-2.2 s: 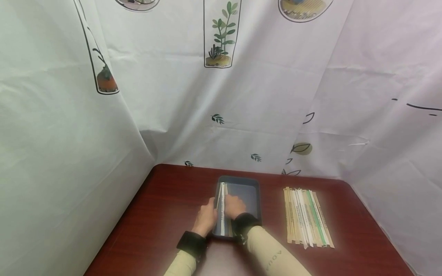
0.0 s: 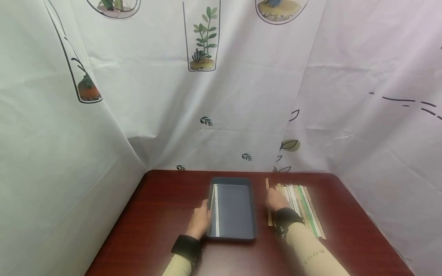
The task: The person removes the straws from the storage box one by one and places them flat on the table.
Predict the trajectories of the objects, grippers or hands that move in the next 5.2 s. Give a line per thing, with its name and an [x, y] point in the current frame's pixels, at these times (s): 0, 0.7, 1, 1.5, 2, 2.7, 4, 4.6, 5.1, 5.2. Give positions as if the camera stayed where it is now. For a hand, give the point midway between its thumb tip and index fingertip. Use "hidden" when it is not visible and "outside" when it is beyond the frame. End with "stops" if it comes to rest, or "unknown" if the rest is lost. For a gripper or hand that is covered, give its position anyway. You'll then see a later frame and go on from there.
brown paper-wrapped straw: [269, 202] [276, 209] stops
right hand: [270, 201] [279, 206] [281, 206] [282, 207] [272, 195] [240, 188] [212, 215] [211, 216] [216, 215] [220, 213]

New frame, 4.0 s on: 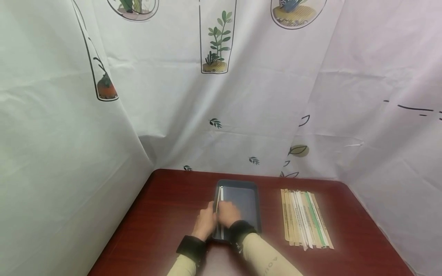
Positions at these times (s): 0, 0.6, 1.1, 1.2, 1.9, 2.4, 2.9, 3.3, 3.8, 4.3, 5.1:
white paper-wrapped straw: [222, 212] [223, 213] [225, 212] [227, 210] [251, 194] [273, 202] [279, 211] [283, 213] stops
right hand: [218, 217] [217, 217] [223, 216] [226, 215] [250, 196] [271, 205] [280, 212] [286, 214] stops

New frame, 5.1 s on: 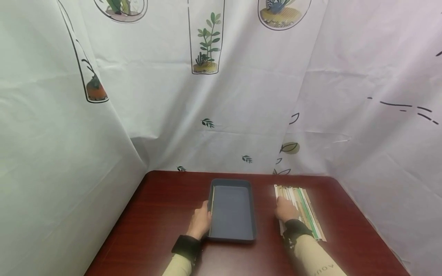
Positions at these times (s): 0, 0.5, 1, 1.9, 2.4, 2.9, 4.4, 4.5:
tan paper-wrapped straw: [212, 209] [212, 209] [212, 209] [211, 210] [212, 211] [213, 210] [238, 194] [242, 194]
right hand: [280, 209] [248, 192] [220, 196] [211, 206] [211, 212] [212, 212] [238, 193] [242, 191]

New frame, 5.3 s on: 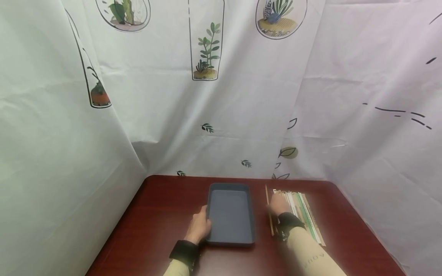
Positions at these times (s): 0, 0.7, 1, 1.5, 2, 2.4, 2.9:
tan paper-wrapped straw: [269, 210] [275, 215] stops
gray rectangular storage tray: [230, 215] [230, 215] [230, 215] [230, 215] [230, 214] [220, 213] [188, 208]
left hand: [208, 215] [208, 215] [207, 215] [208, 215] [208, 214] [197, 213] [168, 210]
right hand: [274, 208] [281, 216] [282, 216] [279, 206] [277, 209] [280, 211] [284, 212]

